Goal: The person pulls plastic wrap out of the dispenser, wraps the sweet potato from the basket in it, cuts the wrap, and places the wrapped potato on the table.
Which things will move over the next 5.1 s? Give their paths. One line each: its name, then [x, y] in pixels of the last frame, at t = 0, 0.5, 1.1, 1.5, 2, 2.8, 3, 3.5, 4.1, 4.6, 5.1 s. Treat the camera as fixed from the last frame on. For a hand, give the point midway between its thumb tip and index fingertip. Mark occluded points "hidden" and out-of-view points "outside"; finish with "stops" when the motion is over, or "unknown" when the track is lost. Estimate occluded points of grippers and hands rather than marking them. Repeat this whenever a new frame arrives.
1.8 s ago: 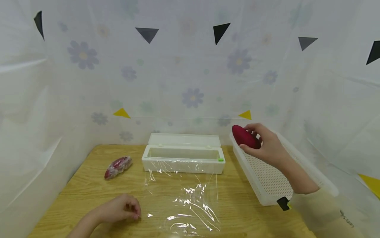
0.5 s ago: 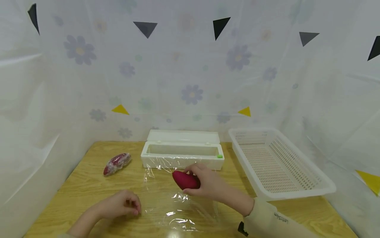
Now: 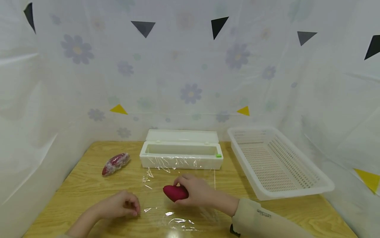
clear plastic wrap sheet: [179, 197] [179, 194] [178, 193] [179, 194] [179, 194] [179, 195] [179, 194] [179, 188] [179, 184] stops
left hand: [139, 215] [139, 215] [138, 215] [139, 215] [138, 215] [138, 215] [138, 215] [138, 211] [142, 197] [145, 188] [144, 189]
right hand: [176, 196] [176, 203] [176, 201] [185, 199] [200, 207] [214, 228] [215, 226] [217, 217] [218, 197] [216, 190] [215, 190]

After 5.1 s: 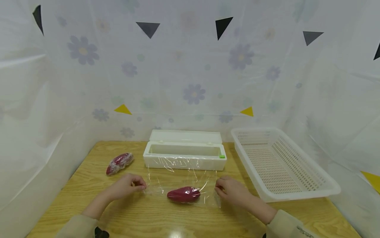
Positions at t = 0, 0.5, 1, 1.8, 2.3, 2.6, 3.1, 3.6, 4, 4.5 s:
purple-red sweet potato: [183, 194] [183, 194] [183, 198] [183, 197] [183, 196] [183, 196] [183, 194] [185, 192] [184, 190] [183, 186]
left hand: [147, 188] [148, 191] [148, 191] [151, 183] [176, 196] [183, 198] [184, 194] [183, 192] [183, 186] [182, 188]
right hand: [218, 191] [216, 189] [191, 193] [186, 192] [186, 191] [186, 190] [187, 186] [189, 194] [189, 190] [189, 185]

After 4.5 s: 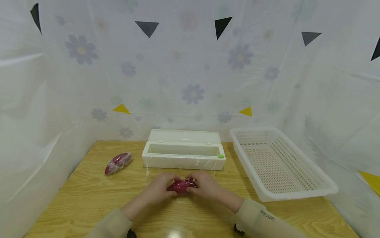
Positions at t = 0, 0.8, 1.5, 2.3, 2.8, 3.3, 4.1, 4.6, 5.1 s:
purple-red sweet potato: [182, 186] [183, 183] [182, 180] [182, 176] [182, 173] stops
clear plastic wrap sheet: [182, 178] [183, 176] [182, 175] [182, 172] stops
left hand: [181, 188] [181, 183] [181, 181] [180, 175] [180, 174] [181, 170] [181, 173] stops
right hand: [188, 185] [188, 184] [188, 181] [188, 178] [190, 174] [190, 170] [194, 169] [209, 159] [218, 153]

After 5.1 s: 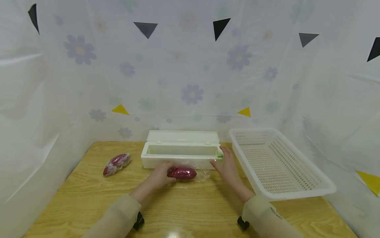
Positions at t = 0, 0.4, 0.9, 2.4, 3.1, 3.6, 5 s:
clear plastic wrap sheet: [182, 171] [182, 171] [182, 171] [192, 171] stops
left hand: [179, 174] [179, 174] [178, 174] [214, 152] [220, 155] [219, 156] [212, 157]

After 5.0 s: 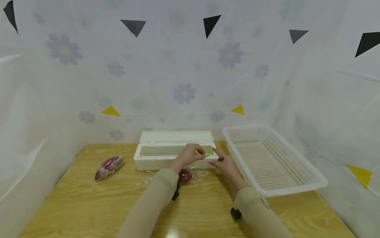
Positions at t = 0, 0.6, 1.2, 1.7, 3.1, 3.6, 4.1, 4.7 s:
green slide cutter: [207, 155] [207, 155] [207, 154] [206, 155] [199, 156] [198, 156] [196, 156] [194, 156]
left hand: [207, 156] [208, 156] [207, 156] [206, 156] [200, 157] [199, 157] [196, 157] [194, 157]

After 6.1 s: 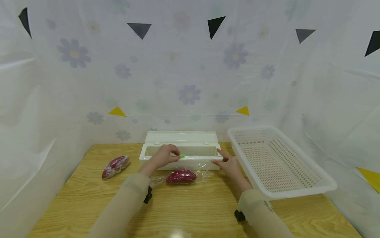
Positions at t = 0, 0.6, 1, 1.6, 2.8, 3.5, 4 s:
green slide cutter: [182, 156] [176, 156] [176, 155] [177, 155] [163, 156] [159, 156] [151, 156]
left hand: [182, 157] [176, 157] [178, 156] [179, 157] [165, 157] [161, 158] [154, 157]

